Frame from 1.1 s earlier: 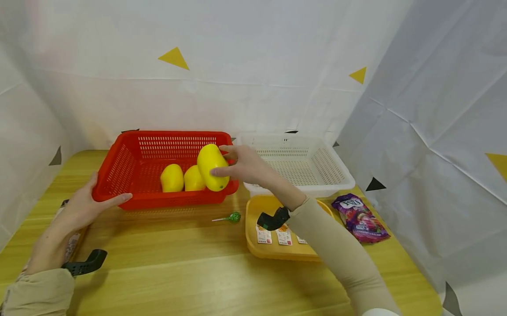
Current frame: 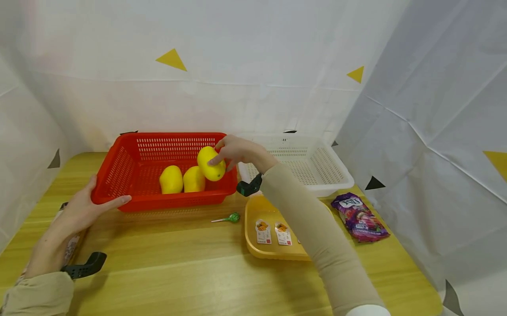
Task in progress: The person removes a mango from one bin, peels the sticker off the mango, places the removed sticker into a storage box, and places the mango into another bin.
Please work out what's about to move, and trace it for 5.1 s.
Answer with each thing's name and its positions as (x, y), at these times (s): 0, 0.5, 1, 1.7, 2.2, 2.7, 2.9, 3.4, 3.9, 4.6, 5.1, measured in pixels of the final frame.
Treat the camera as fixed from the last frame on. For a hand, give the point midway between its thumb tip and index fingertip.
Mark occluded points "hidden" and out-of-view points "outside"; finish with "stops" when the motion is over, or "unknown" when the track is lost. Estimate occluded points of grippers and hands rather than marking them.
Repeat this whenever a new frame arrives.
yellow mango: (211, 163) (212, 166) (211, 171) (208, 175) (206, 178) stops
right hand: (216, 157) (215, 161) (214, 166) (212, 166) (209, 172) (209, 174) (210, 173) (211, 168) (214, 165) (242, 180) (275, 189)

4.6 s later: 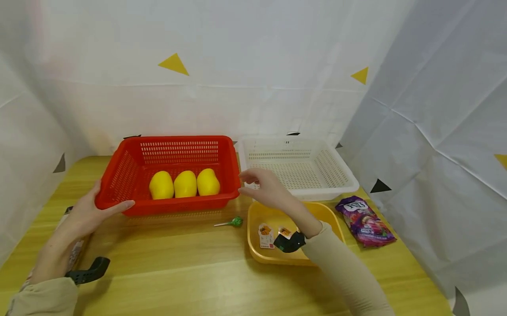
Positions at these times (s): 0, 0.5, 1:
right hand: (244, 183) (278, 193) (294, 191)

